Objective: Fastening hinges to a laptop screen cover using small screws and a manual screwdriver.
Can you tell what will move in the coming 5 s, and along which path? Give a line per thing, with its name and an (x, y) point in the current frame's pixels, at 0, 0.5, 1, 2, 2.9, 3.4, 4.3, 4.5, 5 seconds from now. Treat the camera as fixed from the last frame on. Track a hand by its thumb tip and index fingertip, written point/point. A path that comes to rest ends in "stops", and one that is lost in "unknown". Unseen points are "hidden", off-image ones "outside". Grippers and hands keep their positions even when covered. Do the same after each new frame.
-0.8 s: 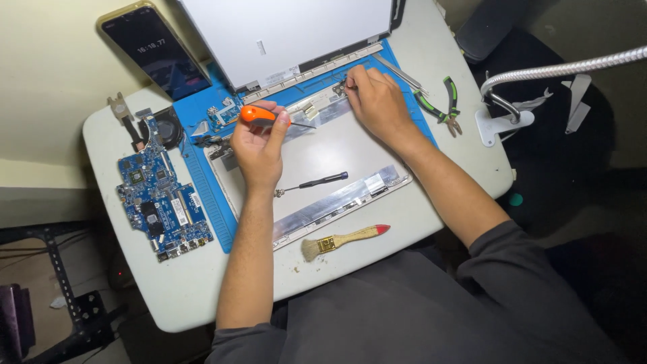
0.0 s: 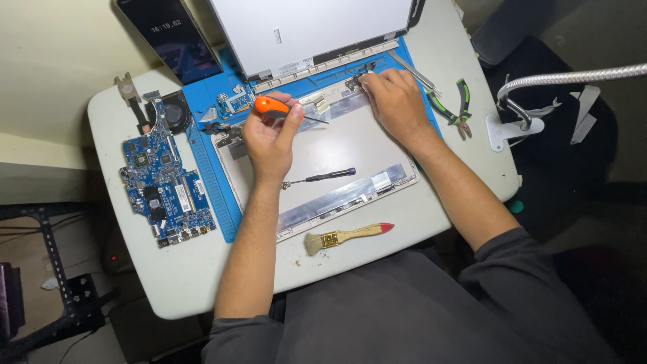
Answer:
orange-handled screwdriver: (278, 108) (336, 52) (354, 40) (355, 42) (357, 49) (353, 48) (376, 43) stops
left hand: (300, 107)/(289, 99) (356, 59)/(343, 45) (370, 49)/(361, 34) (371, 51)/(362, 34) (373, 57)/(363, 41) (368, 56)/(358, 40) (368, 66)/(369, 33) (369, 64)/(368, 47) (375, 63)/(376, 47)
right hand: (366, 86)/(366, 87) (362, 97)/(365, 84) (363, 94)/(364, 86) (365, 94)/(361, 85) (364, 94)/(363, 87) (364, 93)/(362, 85) (376, 44)/(368, 28) (349, 56)/(392, 44) (354, 49)/(378, 26)

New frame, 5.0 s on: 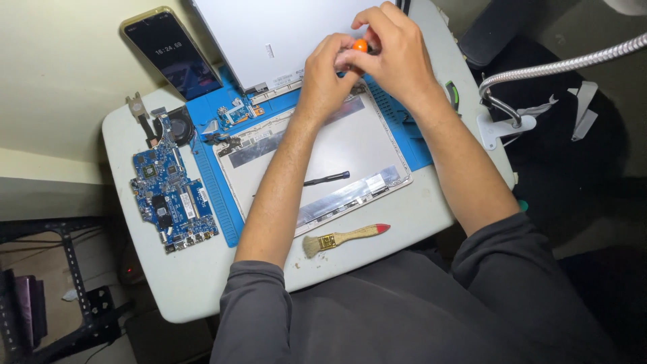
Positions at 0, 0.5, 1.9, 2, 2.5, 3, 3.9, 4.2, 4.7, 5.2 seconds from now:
orange-handled screwdriver: (360, 49) (360, 45) (352, 45) (354, 47) (369, 74) (424, 73) (414, 67) (410, 67) stops
left hand: (359, 67)/(358, 52) (356, 67)/(359, 46) (356, 63)/(351, 58) (356, 66)/(355, 58) (374, 82)/(373, 59) (316, 163)/(312, 152) (287, 184)/(284, 177) (290, 183)/(287, 175) (288, 181)/(286, 180) (291, 180)/(287, 182)
right hand: (337, 55)/(357, 32) (350, 53)/(351, 31) (352, 42)/(342, 36) (354, 45)/(345, 40) (367, 77)/(361, 64) (417, 84)/(424, 81) (419, 80)/(420, 69) (414, 68)/(417, 71) (390, 5)/outside outside

